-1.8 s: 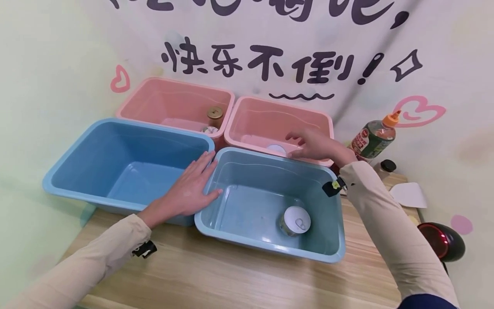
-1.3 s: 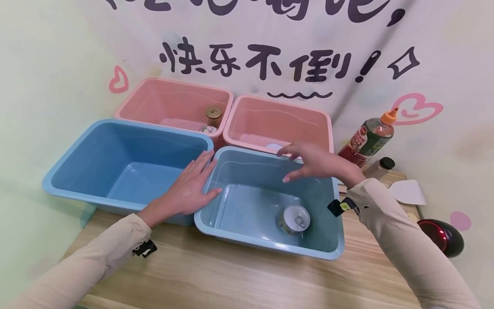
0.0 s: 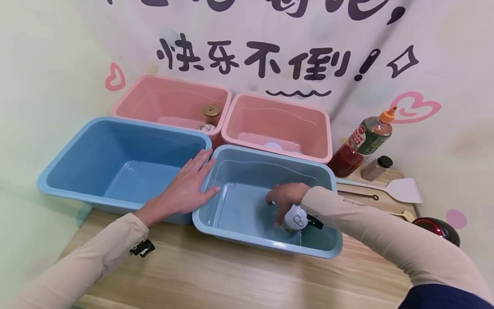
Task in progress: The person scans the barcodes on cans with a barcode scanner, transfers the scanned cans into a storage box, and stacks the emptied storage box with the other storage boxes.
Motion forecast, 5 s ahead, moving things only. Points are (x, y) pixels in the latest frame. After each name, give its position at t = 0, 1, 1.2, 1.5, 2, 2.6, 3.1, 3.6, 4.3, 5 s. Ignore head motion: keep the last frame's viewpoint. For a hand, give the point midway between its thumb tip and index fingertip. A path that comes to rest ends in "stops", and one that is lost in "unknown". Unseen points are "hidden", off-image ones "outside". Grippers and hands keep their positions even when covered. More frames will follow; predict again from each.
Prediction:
small can with yellow label: (294, 219) (293, 219) (292, 219) (290, 216) (291, 204) (306, 185) (353, 183) (385, 206) (395, 220) (395, 209)
right hand: (270, 215) (280, 221) (280, 220) (279, 217) (279, 203) (300, 190) (342, 187) (373, 206) (385, 222) (386, 212)

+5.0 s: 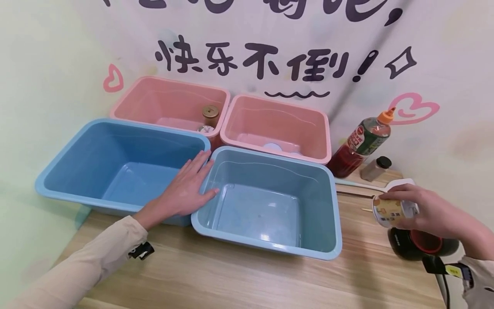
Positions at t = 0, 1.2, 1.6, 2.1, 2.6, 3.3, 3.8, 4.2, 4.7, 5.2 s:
small can with yellow label: (394, 210) (356, 165) (338, 152) (310, 133) (277, 125) (254, 132) (248, 135) (249, 139) (252, 141) (251, 142)
right hand: (384, 213) (350, 168) (333, 151) (305, 132) (274, 125) (248, 134) (242, 139) (246, 141) (249, 145) (248, 146)

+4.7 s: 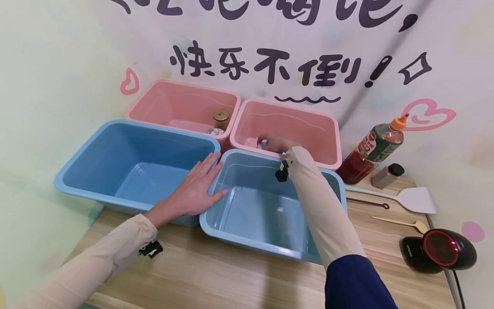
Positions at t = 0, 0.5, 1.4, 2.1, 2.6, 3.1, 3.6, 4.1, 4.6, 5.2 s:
light gray-blue plastic storage box: (273, 207) (273, 207) (273, 207) (273, 207) (273, 207) (273, 207) (273, 207) (273, 207) (289, 210) (291, 212)
right hand: (258, 148) (257, 149) (275, 143) (314, 153) (343, 184) (336, 201) (337, 202) (344, 204) (350, 205) (351, 207)

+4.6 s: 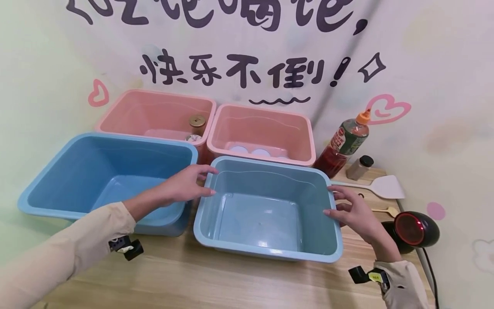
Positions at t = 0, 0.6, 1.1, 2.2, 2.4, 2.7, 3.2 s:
light gray-blue plastic storage box: (269, 209) (271, 210) (274, 213) (272, 187) (263, 183) (249, 175) (240, 160)
left hand: (216, 183) (216, 190) (217, 191) (192, 143) (184, 135) (172, 128) (155, 111)
right hand: (324, 198) (325, 200) (331, 203) (362, 175) (360, 170) (351, 158) (351, 140)

